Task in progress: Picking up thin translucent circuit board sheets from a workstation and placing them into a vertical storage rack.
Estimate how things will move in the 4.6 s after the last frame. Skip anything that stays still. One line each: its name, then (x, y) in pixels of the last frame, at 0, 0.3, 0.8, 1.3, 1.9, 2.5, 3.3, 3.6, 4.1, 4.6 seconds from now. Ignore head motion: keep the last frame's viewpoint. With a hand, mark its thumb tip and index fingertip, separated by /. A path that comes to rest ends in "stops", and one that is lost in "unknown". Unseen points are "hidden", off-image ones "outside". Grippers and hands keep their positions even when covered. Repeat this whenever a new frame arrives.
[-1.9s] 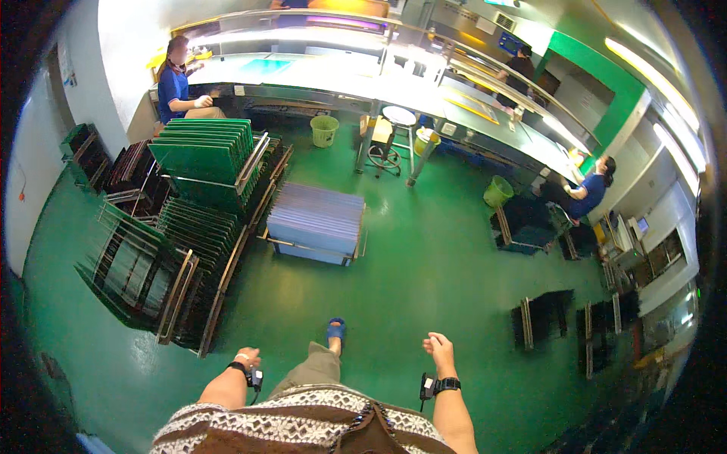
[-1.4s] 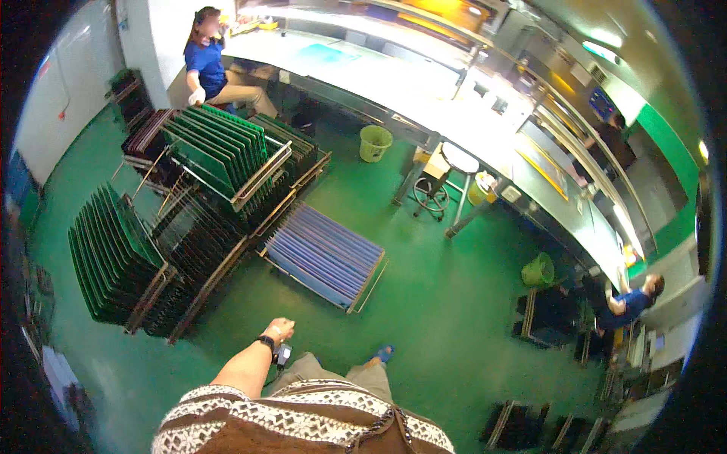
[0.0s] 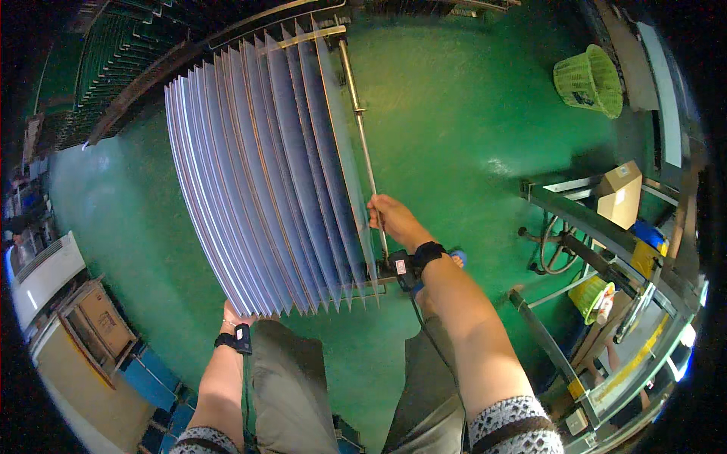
metal rack of blue panels: (278, 176) (295, 182) (401, 151) (456, 141) (498, 138) stops
round metal stool: (636, 309) (636, 309) (636, 309) (636, 309) (630, 316) (582, 355) (517, 402) (468, 348) (461, 354) hidden
left hand: (252, 302)/(255, 295) (247, 296)/(255, 288) (305, 268)/(325, 262) (323, 250)/(337, 245) (322, 280)/(323, 283) (209, 306)/(214, 305) (434, 378)/(397, 355) (431, 368)/(389, 359) (421, 371)/(375, 365) unknown
right hand: (371, 198)/(367, 208) (383, 201)/(379, 211) (481, 190)/(465, 193) (551, 234)/(532, 217) (611, 328)/(608, 321) (537, 369)/(531, 356) (502, 449)/(499, 442) (604, 407)/(629, 393) unknown

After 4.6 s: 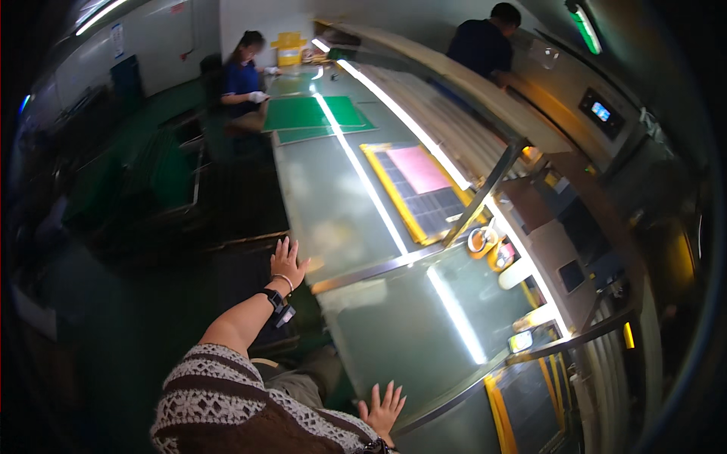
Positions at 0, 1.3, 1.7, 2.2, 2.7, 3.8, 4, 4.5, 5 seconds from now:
pale blue copper-edged panel: hidden hidden hidden hidden hidden (263, 299) (260, 274) (214, 253) (204, 241)
left hand: (308, 261)/(295, 242) (334, 255)/(329, 238) unknown
right hand: (361, 403)/(377, 388) (368, 406)/(381, 391) (371, 405)/(383, 390) (375, 405)/(392, 392) (387, 405)/(406, 398) (383, 397)/(404, 393) (385, 399)/(401, 397) (268, 325)/(254, 328) (229, 313)/(245, 292)

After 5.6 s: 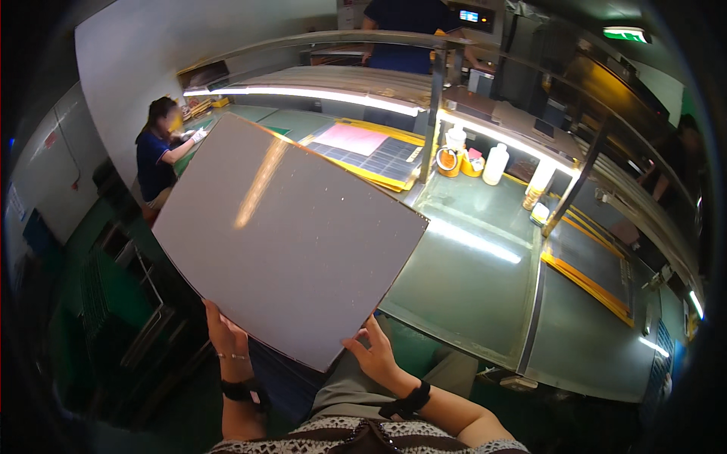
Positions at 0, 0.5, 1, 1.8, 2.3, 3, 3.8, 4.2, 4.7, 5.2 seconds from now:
pale blue copper-edged panel: (290, 236) (366, 139) (465, 288) (439, 303) (441, 305) (447, 300) (451, 297) stops
left hand: (205, 299)/(213, 285) (309, 222)/(312, 199) (423, 333)/(440, 322) (320, 302)/(326, 312) (322, 295)/(322, 306) (335, 302)/(331, 310) (343, 295)/(340, 302) (336, 298)/(332, 308) (319, 245)/(307, 230) unknown
right hand: (345, 341)/(358, 306) (444, 293)/(428, 274) (522, 367)/(511, 357) (526, 390)/(516, 395) (520, 387)/(515, 391) (527, 384)/(521, 391) (531, 380)/(527, 386) (551, 375)/(551, 378) (553, 352)/(558, 357) (546, 360)/(558, 366)

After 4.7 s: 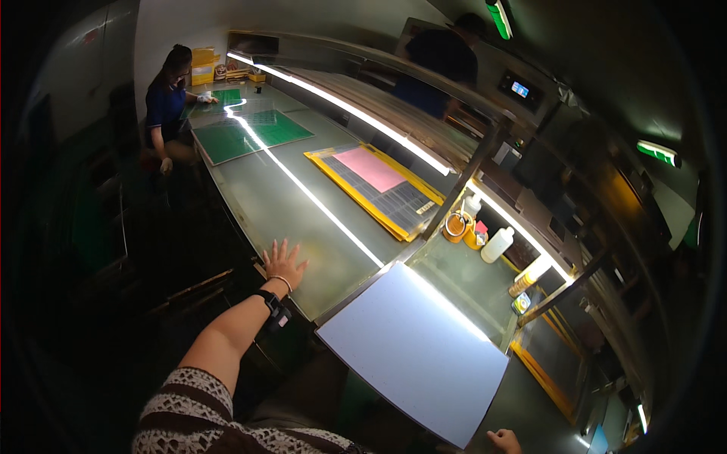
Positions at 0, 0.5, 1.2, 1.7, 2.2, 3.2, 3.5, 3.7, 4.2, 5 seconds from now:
pale blue backing panel: hidden hidden hidden hidden (403, 123) (261, 251) (257, 255) (256, 254) (279, 192) (266, 251)
clear film with black bar pattern: hidden hidden hidden hidden hidden hidden hidden hidden (279, 192) (267, 252)
clear film with fine grey pattern: hidden hidden hidden hidden (402, 122) (262, 252) (258, 255) (257, 255) hidden hidden
right hand: (493, 430)/(496, 435) (484, 435)/(493, 443) (485, 436)/(495, 443) (526, 281)/(530, 276) (409, 159)/(418, 138) (301, 318)/(298, 295) (251, 357)/(260, 329) (259, 352)/(260, 323) (340, 233)/(335, 244) (271, 337)/(273, 328)

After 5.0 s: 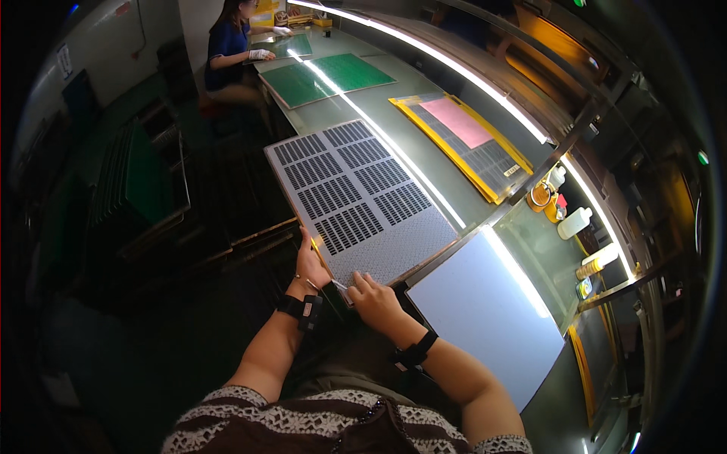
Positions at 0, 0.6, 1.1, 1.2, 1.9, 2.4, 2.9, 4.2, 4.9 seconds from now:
pale blue copper-edged panel: (488, 312) (488, 312) (488, 312) (488, 312) (488, 312) (488, 312) (488, 312) (488, 312) (512, 333)
pale blue backing panel: (358, 204) (363, 202) (406, 202) stops
clear film with black bar pattern: (358, 204) (408, 105) (447, 312) (457, 312) (503, 327) (497, 327) (488, 321) (491, 330) (480, 324)
left hand: (310, 229)/(335, 227) (323, 217)/(319, 220) (373, 229)/(374, 231) (383, 225)/(382, 226) (469, 221)/(470, 222) (474, 230)/(469, 230) (473, 231)/(479, 225) (478, 246)/(482, 225) (395, 309)/(388, 291)
right hand: (355, 296)/(359, 286) (556, 271)/(554, 267) (489, 407)/(488, 404) (480, 416)/(478, 415) (499, 427)/(499, 431) (499, 428)/(501, 433) (502, 429)/(502, 435) (545, 375)/(555, 363) (495, 429)/(512, 413)

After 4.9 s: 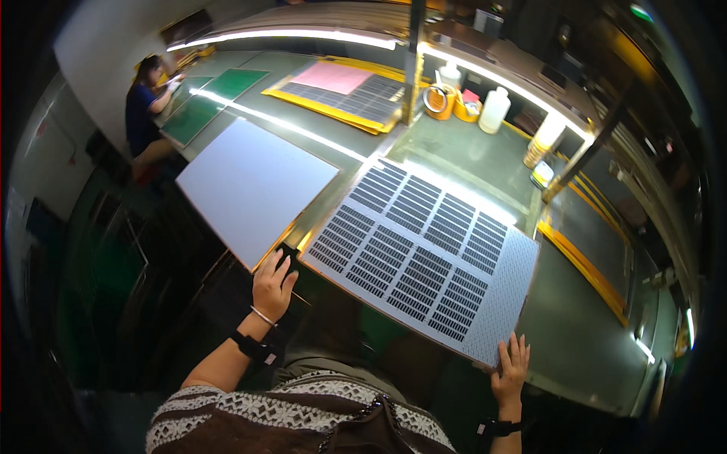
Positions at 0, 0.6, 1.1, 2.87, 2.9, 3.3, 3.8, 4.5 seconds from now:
pale blue copper-edged panel: (420, 257) (483, 180) (467, 281) (453, 279) stops
pale blue backing panel: (256, 187) (256, 187) (259, 181) (253, 199) (251, 203) (253, 197) (270, 184) (270, 184)
clear film with fine grey pattern: hidden hidden hidden (224, 185) (221, 178) (185, 138) (402, 281) (463, 293)
left hand: (296, 274)/(288, 260) (226, 98)/(257, 103) (232, 220)/(245, 225) (238, 236)/(248, 233) (240, 236)/(249, 233) (225, 229)/(224, 230) (289, 227)/(295, 224) (379, 166)/(384, 171)
right hand: (491, 367)/(502, 344) (648, 268)/(647, 250) (587, 269)/(574, 273) (273, 226)/(274, 227) (276, 212)/(275, 213) (359, 175)/(347, 163) (481, 366)/(487, 358) (507, 397)/(507, 401)

